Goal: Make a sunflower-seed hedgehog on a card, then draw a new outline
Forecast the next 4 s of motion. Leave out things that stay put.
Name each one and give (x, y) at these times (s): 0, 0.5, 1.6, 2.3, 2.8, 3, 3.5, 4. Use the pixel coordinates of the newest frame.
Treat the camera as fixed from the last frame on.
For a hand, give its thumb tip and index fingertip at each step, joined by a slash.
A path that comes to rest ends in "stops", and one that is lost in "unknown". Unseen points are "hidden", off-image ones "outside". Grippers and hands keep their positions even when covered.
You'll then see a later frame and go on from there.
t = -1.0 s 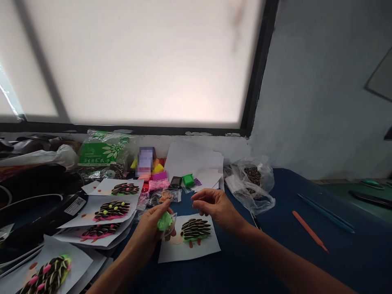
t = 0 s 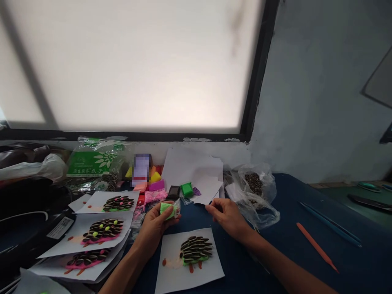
light green clay in clear wrapper: (168, 210) (169, 210) (178, 201) stops
left hand: (178, 205)/(174, 203) (177, 205)/(176, 203) (186, 196)/(183, 196) (185, 199)/(183, 199) stops
right hand: (204, 204)/(211, 218) (205, 211)/(201, 211) (200, 214)/(194, 216) (196, 227)/(197, 233) (194, 229)/(194, 234) (195, 233)/(192, 234) (194, 240)/(191, 241) (192, 239)/(187, 241)

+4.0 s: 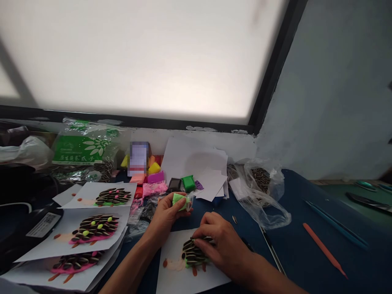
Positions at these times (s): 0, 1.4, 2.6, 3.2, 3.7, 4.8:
right hand: (196, 240)/(191, 242) (198, 239)/(192, 245) (196, 239)/(189, 240) (197, 237)/(188, 238) (197, 238)/(187, 239) (206, 230)/(197, 235)

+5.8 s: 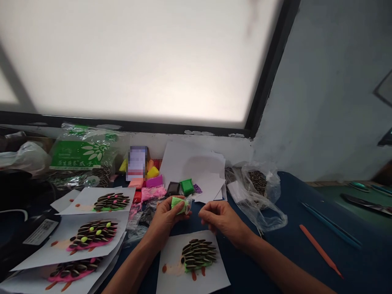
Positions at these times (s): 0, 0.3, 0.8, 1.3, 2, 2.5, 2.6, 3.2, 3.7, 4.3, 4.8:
light green clay in clear wrapper: (179, 205) (179, 205) (179, 205) (179, 205) (179, 205) (179, 205) (178, 205) (179, 204) (190, 209) (196, 211) (196, 212)
small green clay ball: hidden (199, 216) hidden hidden hidden (191, 242) (191, 243) (192, 248) stops
left hand: (189, 200)/(185, 199) (188, 200)/(185, 199) (190, 200)/(185, 199) (190, 200)/(185, 199) (189, 200)/(185, 199) (189, 200)/(185, 199) (189, 201)/(185, 199) (189, 201)/(186, 199) (197, 205)/(197, 203) (200, 208)/(200, 203) (200, 208)/(199, 204)
right hand: (196, 210)/(201, 218) (198, 216)/(196, 217) (200, 217)/(197, 217) (198, 228)/(194, 230) (202, 236)/(194, 234) (197, 245)/(193, 247) (195, 246)/(190, 249) (200, 225)/(204, 230) (203, 209)/(202, 215) (207, 211)/(205, 216) (208, 211)/(208, 216)

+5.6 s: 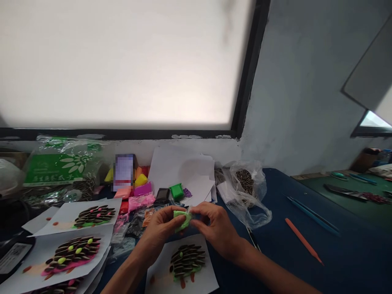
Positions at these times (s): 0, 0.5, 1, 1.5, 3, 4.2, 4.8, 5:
light green clay in clear wrapper: (182, 219) (181, 220) (180, 219) (175, 216) (171, 214) stops
left hand: (188, 215)/(188, 214) (190, 217)/(185, 220) (193, 217)/(185, 222) (181, 210)/(179, 207) (176, 207)/(174, 204) stops
right hand: (192, 221)/(184, 214) (189, 222)/(188, 226) (192, 221)/(186, 223) (191, 206)/(189, 216) (193, 215)/(192, 220) (194, 219)/(193, 222) (194, 234)/(193, 236) (195, 239)/(192, 241)

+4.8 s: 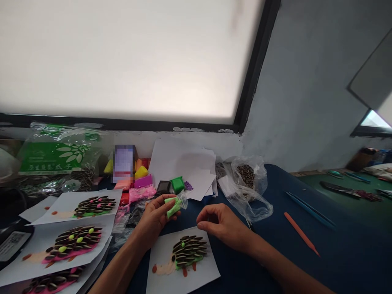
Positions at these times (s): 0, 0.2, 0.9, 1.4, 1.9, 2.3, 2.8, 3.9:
right hand: (197, 225)/(196, 227) (198, 230)/(195, 233) (195, 235)/(191, 239) (194, 236)/(192, 240) (196, 234)/(192, 240) (199, 238)/(194, 240) (200, 239)/(195, 239) (196, 237)/(199, 240)

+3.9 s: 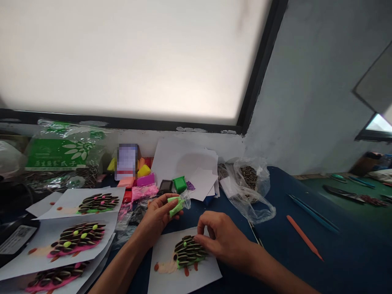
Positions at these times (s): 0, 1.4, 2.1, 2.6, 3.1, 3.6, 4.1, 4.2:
light green clay in clear wrapper: (177, 204) (177, 205) (177, 205) (181, 209) (182, 207) (182, 207) (183, 211) (183, 211)
left hand: (183, 199)/(180, 196) (183, 198)/(180, 196) (183, 198)/(180, 196) (186, 204)/(185, 201) (187, 207)/(187, 200) (185, 203)/(185, 200) (186, 205)/(186, 204) (186, 205)/(186, 206)
right hand: (198, 238)/(201, 240) (196, 231)/(192, 234) (196, 225)/(193, 231) (196, 209)/(193, 212) (193, 202)/(194, 208) (194, 207)/(198, 209) (191, 209)/(187, 210) (190, 212)/(185, 209)

